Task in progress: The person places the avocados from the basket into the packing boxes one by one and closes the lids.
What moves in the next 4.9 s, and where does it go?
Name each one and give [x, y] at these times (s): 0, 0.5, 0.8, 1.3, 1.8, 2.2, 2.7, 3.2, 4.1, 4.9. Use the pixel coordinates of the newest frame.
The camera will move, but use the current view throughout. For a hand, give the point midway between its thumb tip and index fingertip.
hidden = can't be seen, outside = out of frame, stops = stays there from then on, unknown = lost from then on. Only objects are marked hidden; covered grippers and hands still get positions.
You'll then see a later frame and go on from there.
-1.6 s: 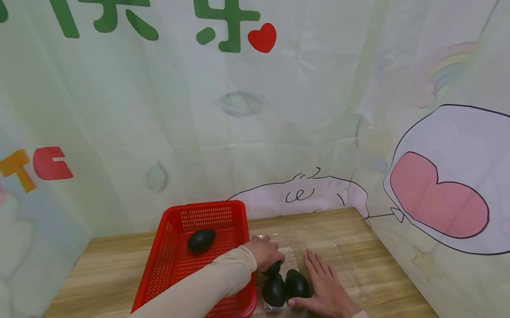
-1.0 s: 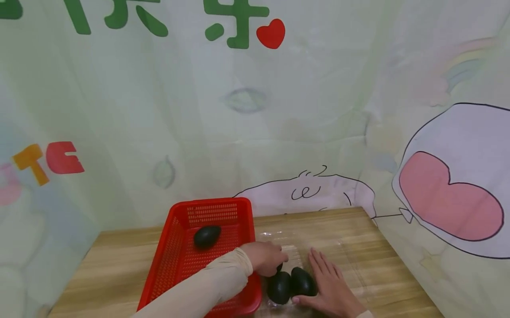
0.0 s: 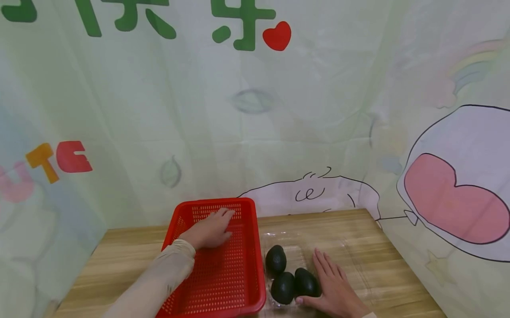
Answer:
dark green avocado: [215, 234] [218, 233] [219, 236] [218, 248] [217, 250] [218, 248] [221, 242] [227, 237] [251, 229] [275, 238]
left hand: [225, 222] [212, 231] [213, 237] [213, 246] [214, 249] [215, 248] [218, 242] [225, 238] [247, 231] [272, 242]

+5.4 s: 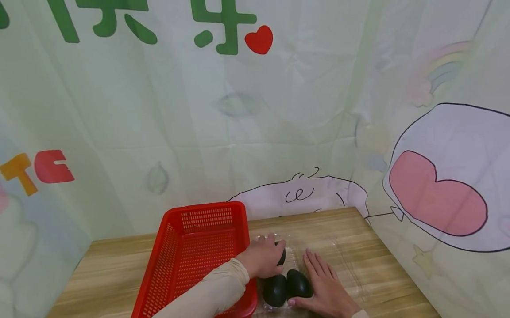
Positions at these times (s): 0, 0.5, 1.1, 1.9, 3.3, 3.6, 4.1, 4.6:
dark green avocado: [279, 254] [286, 254] [290, 255] [280, 256] stops
left hand: [275, 256] [279, 257] [283, 257] [260, 250] [226, 260] [223, 264] [229, 277] [253, 288]

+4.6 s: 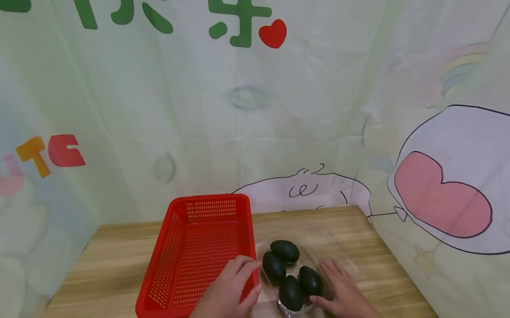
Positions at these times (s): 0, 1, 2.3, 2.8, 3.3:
left hand: [256, 278] [285, 278] [276, 294] [276, 278] unknown
right hand: [304, 275] [319, 276] [319, 242] [321, 239] unknown

